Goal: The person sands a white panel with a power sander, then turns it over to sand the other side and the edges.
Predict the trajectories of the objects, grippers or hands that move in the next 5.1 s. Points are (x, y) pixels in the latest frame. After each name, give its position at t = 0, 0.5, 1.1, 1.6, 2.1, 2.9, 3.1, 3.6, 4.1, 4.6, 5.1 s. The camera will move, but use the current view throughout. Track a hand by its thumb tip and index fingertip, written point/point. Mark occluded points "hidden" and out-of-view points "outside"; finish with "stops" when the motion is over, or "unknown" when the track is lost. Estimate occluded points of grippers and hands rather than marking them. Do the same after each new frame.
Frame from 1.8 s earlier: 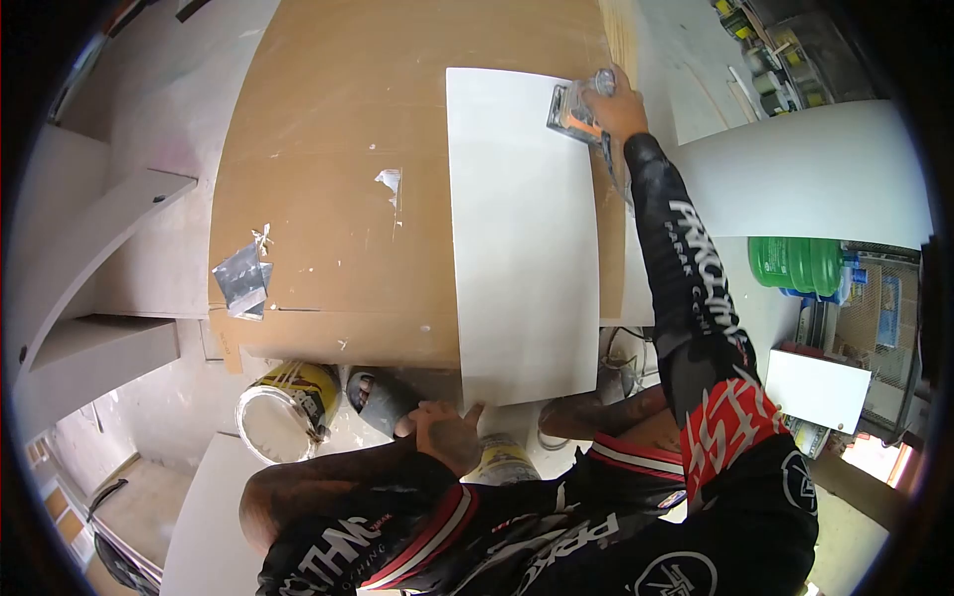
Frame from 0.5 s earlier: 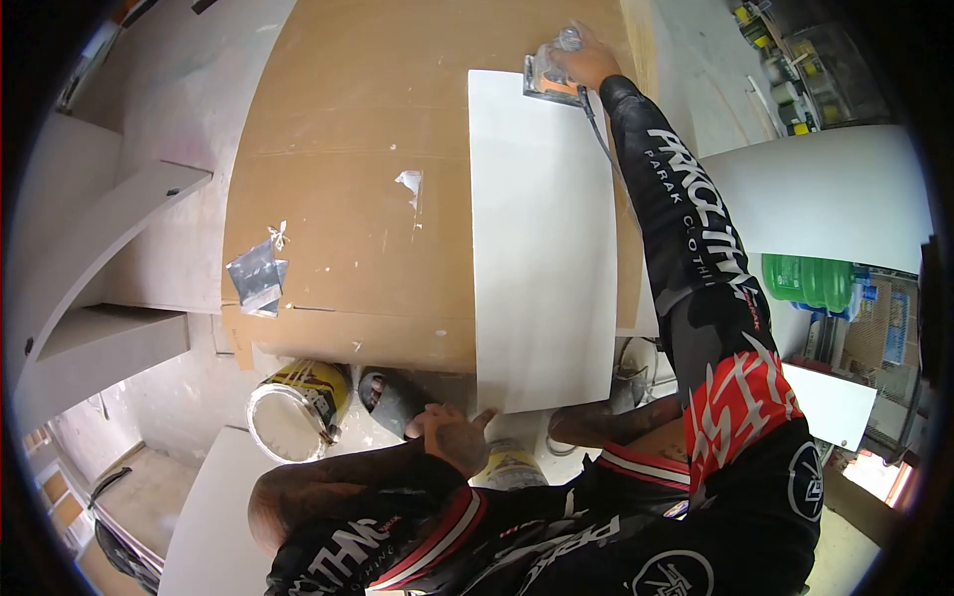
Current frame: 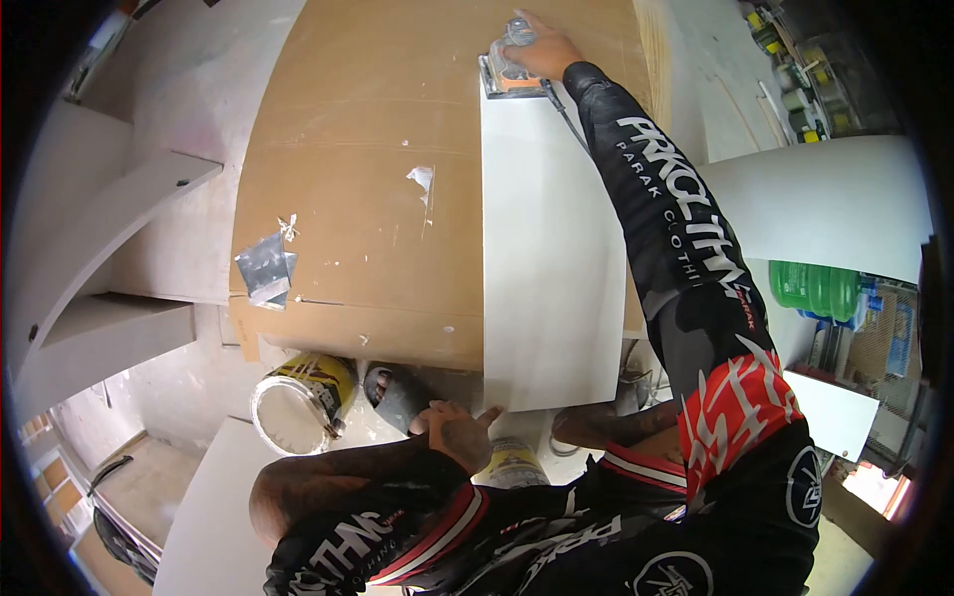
grey and orange power sander: (513, 66) (575, 75) (620, 128) (615, 158) (607, 90) (630, 277) (633, 328) (634, 317) (604, 149) (589, 92) (589, 234)
left hand: (487, 446)/(490, 411) (488, 447)/(492, 410) (490, 449)/(493, 409) (492, 449)/(496, 408) (492, 449)/(497, 409) (506, 420)/(494, 393) (500, 349)/(480, 308) (493, 299)/(473, 244) (491, 303)/(473, 250) unknown
right hand: (504, 51)/(522, 10) (566, 57)/(590, 26) (621, 120)/(645, 84) (615, 157)/(640, 113) (607, 74)/(625, 54) (631, 285)/(660, 234) (633, 339)/(665, 291) (633, 331)/(664, 281) (604, 139)/(632, 99) (591, 72)/(611, 40) (589, 247)/(617, 188)

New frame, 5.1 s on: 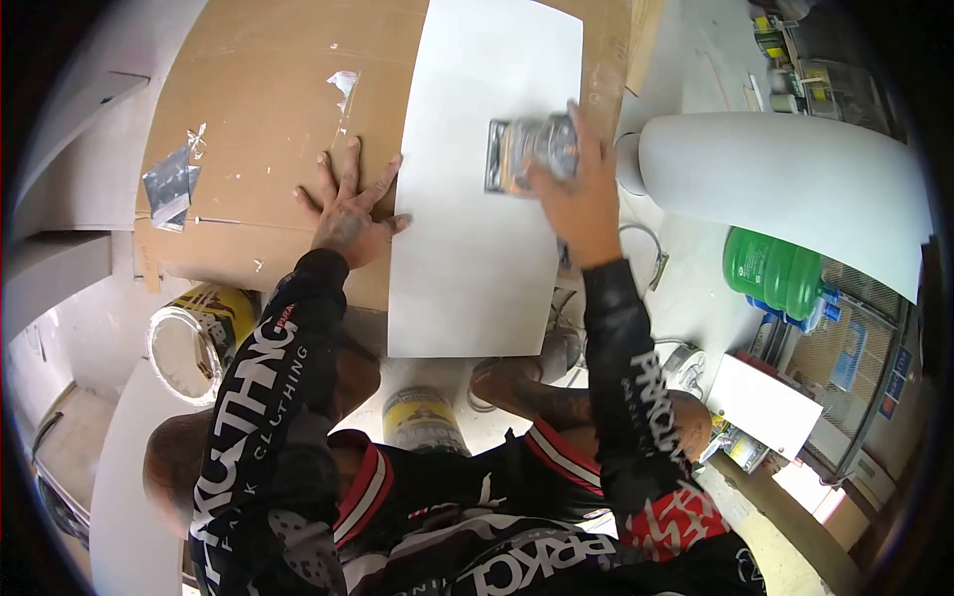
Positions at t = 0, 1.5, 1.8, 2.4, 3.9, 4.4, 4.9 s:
grey and orange power sander: (531, 153) (498, 123) (479, 176) outside outside (428, 65) outside
right hand: (529, 168)/(575, 106) (500, 132)/(542, 67) (484, 192)/(526, 120) outside outside (421, 61)/(470, 2) outside

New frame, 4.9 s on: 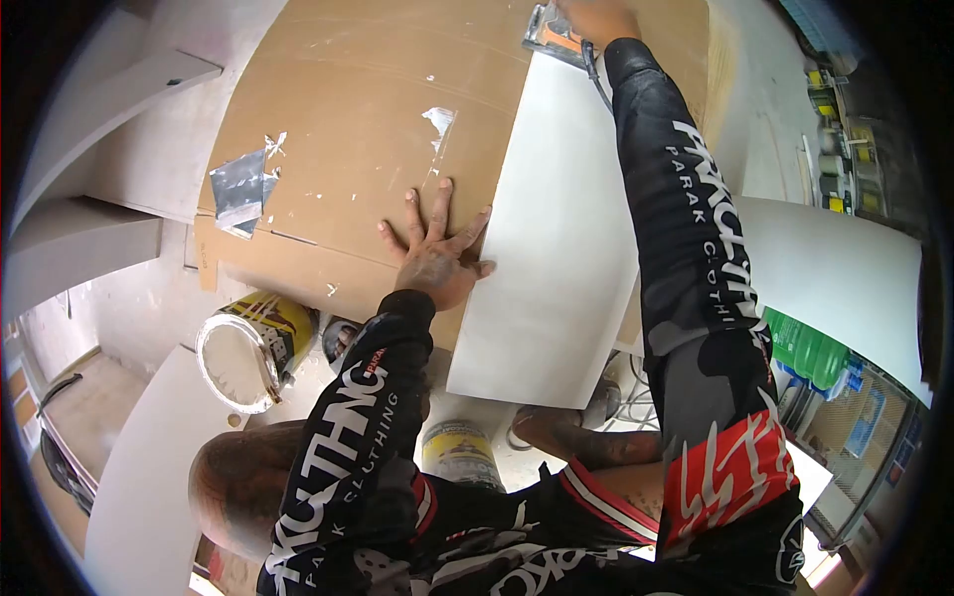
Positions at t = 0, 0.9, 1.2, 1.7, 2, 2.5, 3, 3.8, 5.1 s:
grey and orange power sander: (560, 33) (557, 167) (586, 67) (598, 45) (607, 69) (577, 317) (599, 182) (560, 272) (599, 332)
right hand: outside (550, 175)/(600, 116) (587, 47)/(630, 18) (599, 18)/outside (611, 55)/(638, 24) (566, 337)/(615, 281) (591, 184)/(639, 135) (551, 287)/(609, 228) (591, 352)/(644, 305)

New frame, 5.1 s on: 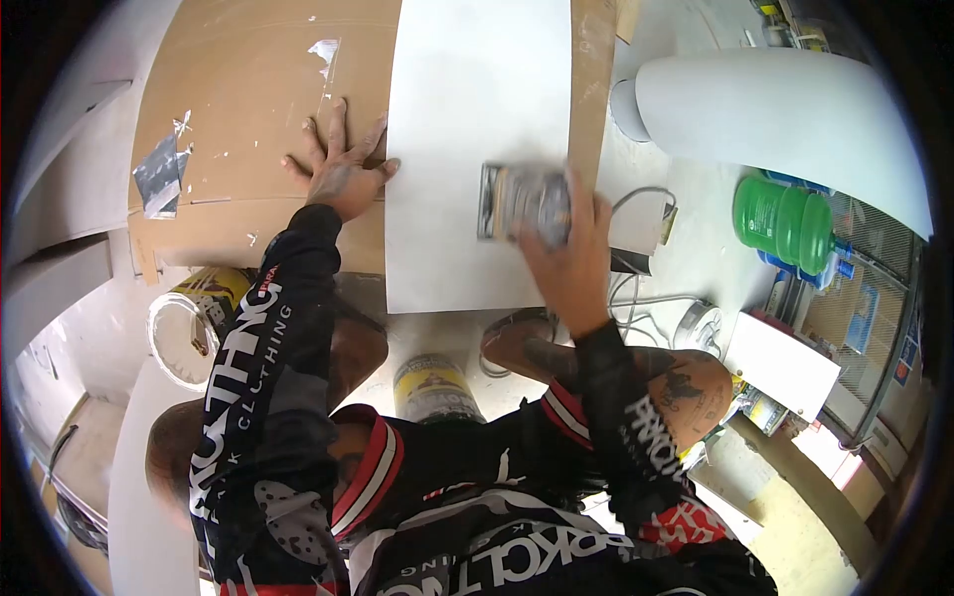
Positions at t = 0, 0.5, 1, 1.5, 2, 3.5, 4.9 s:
grey and orange power sander: (525, 204) (549, 56) (579, 270) (566, 49) (555, 118) (517, 318) (426, 298)
right hand: (522, 230)/(569, 164) (543, 51)/(570, 19) (562, 291)/(613, 238) (563, 44)/(598, 7) (553, 123)/(594, 68) (501, 344)/(542, 289) (418, 326)/(438, 260)

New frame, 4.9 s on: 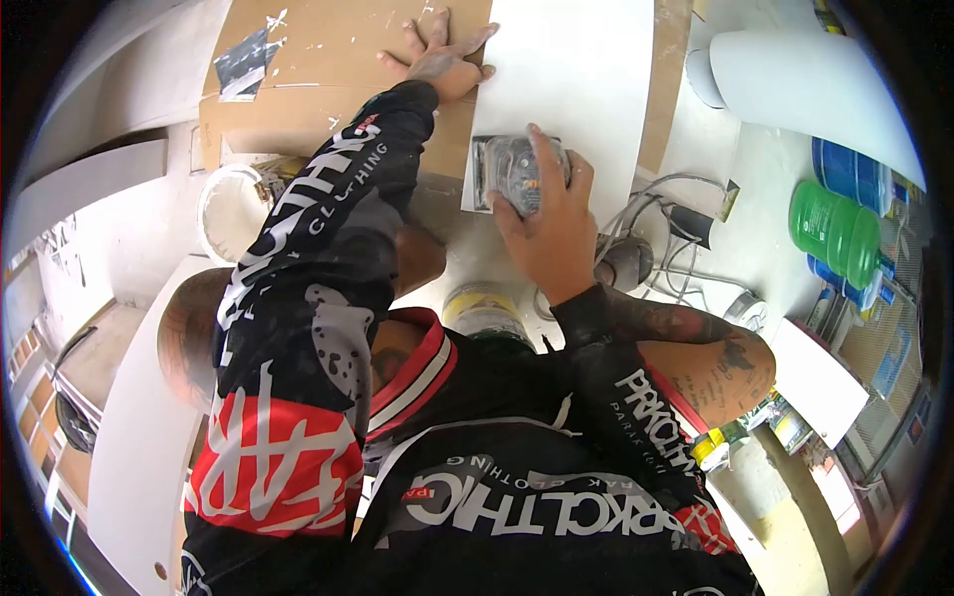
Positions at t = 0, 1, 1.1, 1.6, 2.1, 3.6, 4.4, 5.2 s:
grey and orange power sander: (516, 173) (464, 164) (461, 175) (460, 183) (526, 112) (631, 187) (541, 172) (527, 202)
right hand: (501, 204)/(535, 134) (454, 196)/(476, 119) (451, 201)/(468, 126) (452, 215)/(466, 140) (516, 133)/(556, 68) (622, 206)/(675, 169) (524, 192)/(561, 127) (509, 227)/(545, 165)

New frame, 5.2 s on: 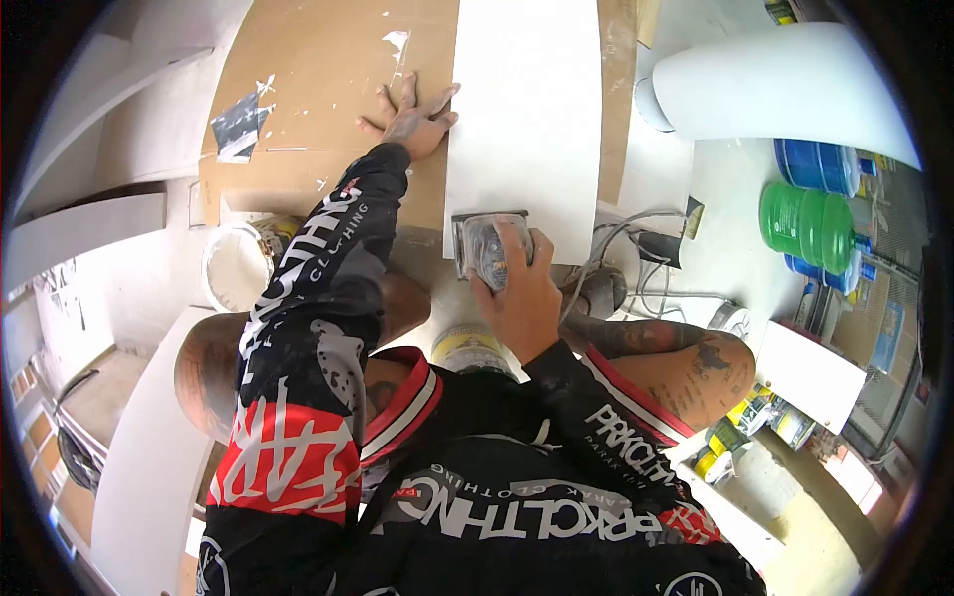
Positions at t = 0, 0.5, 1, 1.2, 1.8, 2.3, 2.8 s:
grey and orange power sander: (492, 246) (552, 151) (540, 134) (529, 132) (477, 139) (421, 186) (423, 185)
left hand: (454, 118)/(451, 88) (452, 117)/(447, 92) (428, 241)/(420, 235) (499, 278)/(493, 255) (476, 239)/(469, 214) (470, 215)/(474, 204) (474, 223)/(470, 203)
right hand: (479, 270)/(504, 212) (537, 156)/(578, 111) (524, 139)/(562, 92) (514, 135)/(554, 88) (467, 138)/(507, 81) (413, 188)/(444, 122) (421, 187)/(443, 122)

